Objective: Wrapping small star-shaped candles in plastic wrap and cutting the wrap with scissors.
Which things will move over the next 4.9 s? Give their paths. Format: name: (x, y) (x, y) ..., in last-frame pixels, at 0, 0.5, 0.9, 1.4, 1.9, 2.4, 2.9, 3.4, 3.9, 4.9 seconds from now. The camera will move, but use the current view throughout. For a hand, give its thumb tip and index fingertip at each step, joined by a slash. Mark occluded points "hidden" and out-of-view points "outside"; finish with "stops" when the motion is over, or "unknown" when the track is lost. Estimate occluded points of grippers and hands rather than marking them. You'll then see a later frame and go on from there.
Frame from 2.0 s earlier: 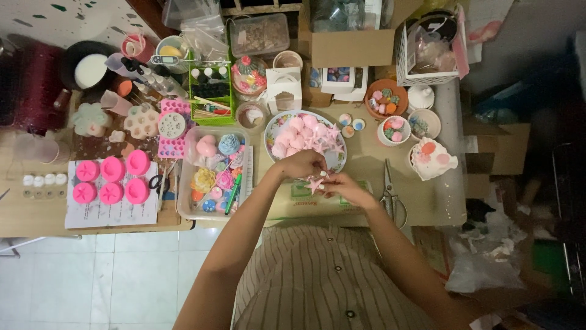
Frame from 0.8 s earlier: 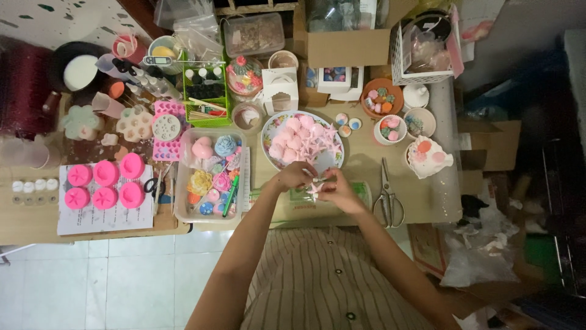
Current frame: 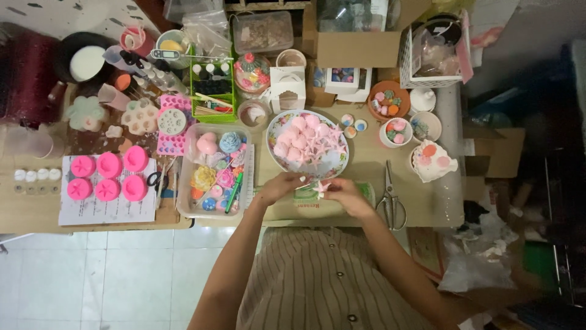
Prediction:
pink star-shaped candle: (321, 189) (321, 190) (318, 191) (317, 189) (318, 187) (318, 189) (319, 186) (321, 189) (320, 188) (321, 176)
large metal scissors: (389, 194) (389, 194) (389, 194) (389, 194) (389, 194) (389, 194) (390, 196) (374, 206) (364, 208) (322, 209)
left hand: (304, 180)/(304, 177) (309, 182)/(312, 180) (307, 182)/(307, 177) (309, 183)/(306, 180) (309, 185)/(310, 185) (314, 185)/(310, 187) (318, 181)/(316, 188) (319, 184)/(319, 186) (316, 183)/(318, 184) (320, 173)/(318, 175)
right hand: (323, 195)/(319, 185) (325, 194)/(321, 185) (321, 196)/(317, 186) (321, 194)/(317, 183) (319, 192)/(318, 189) (350, 187)/(351, 177) (386, 217)/(399, 212) (384, 221)/(391, 197) (381, 219)/(382, 204) (325, 223)/(334, 208)

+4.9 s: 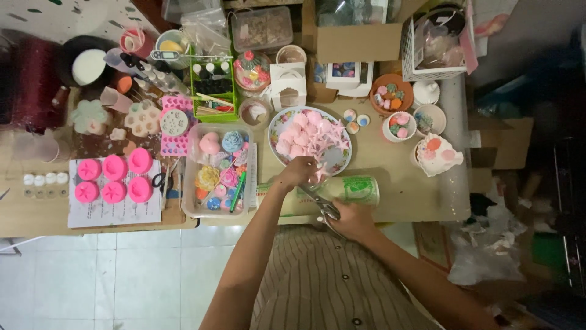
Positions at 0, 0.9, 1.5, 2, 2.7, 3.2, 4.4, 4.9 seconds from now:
pink star-shaped candle: (321, 171) (349, 153) (351, 161) (351, 191) (359, 236) (359, 220) (351, 217) (354, 222)
large metal scissors: (323, 205) (391, 186) (393, 183) (400, 178) stops
left hand: (320, 169)/(319, 171) (335, 148)/(343, 147) (336, 157)/(340, 157) (338, 182)/(343, 182) (355, 231)/(369, 219) (349, 217)/(357, 210) (351, 229)/(343, 187) (355, 237)/(354, 175)
right hand: (326, 219)/(335, 204) (387, 198)/(398, 193) (383, 176)/(375, 151) (352, 183)/(360, 178) (359, 221)/(384, 197) (377, 220)/(376, 217) (355, 211)/(338, 214) (375, 220)/(366, 203)

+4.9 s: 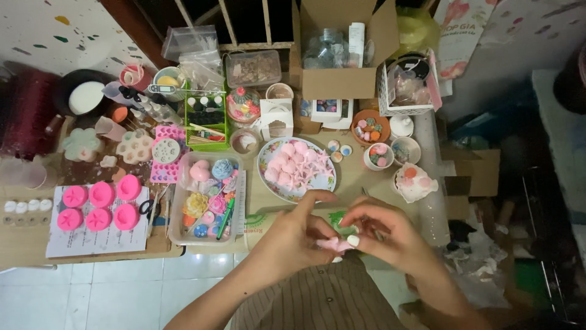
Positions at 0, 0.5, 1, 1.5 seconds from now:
pink star-shaped candle: (335, 245) (343, 240) (347, 242) (341, 237)
right hand: (355, 243)/(346, 227) (351, 228)/(346, 231) (354, 229)/(335, 231) (360, 240)/(355, 230)

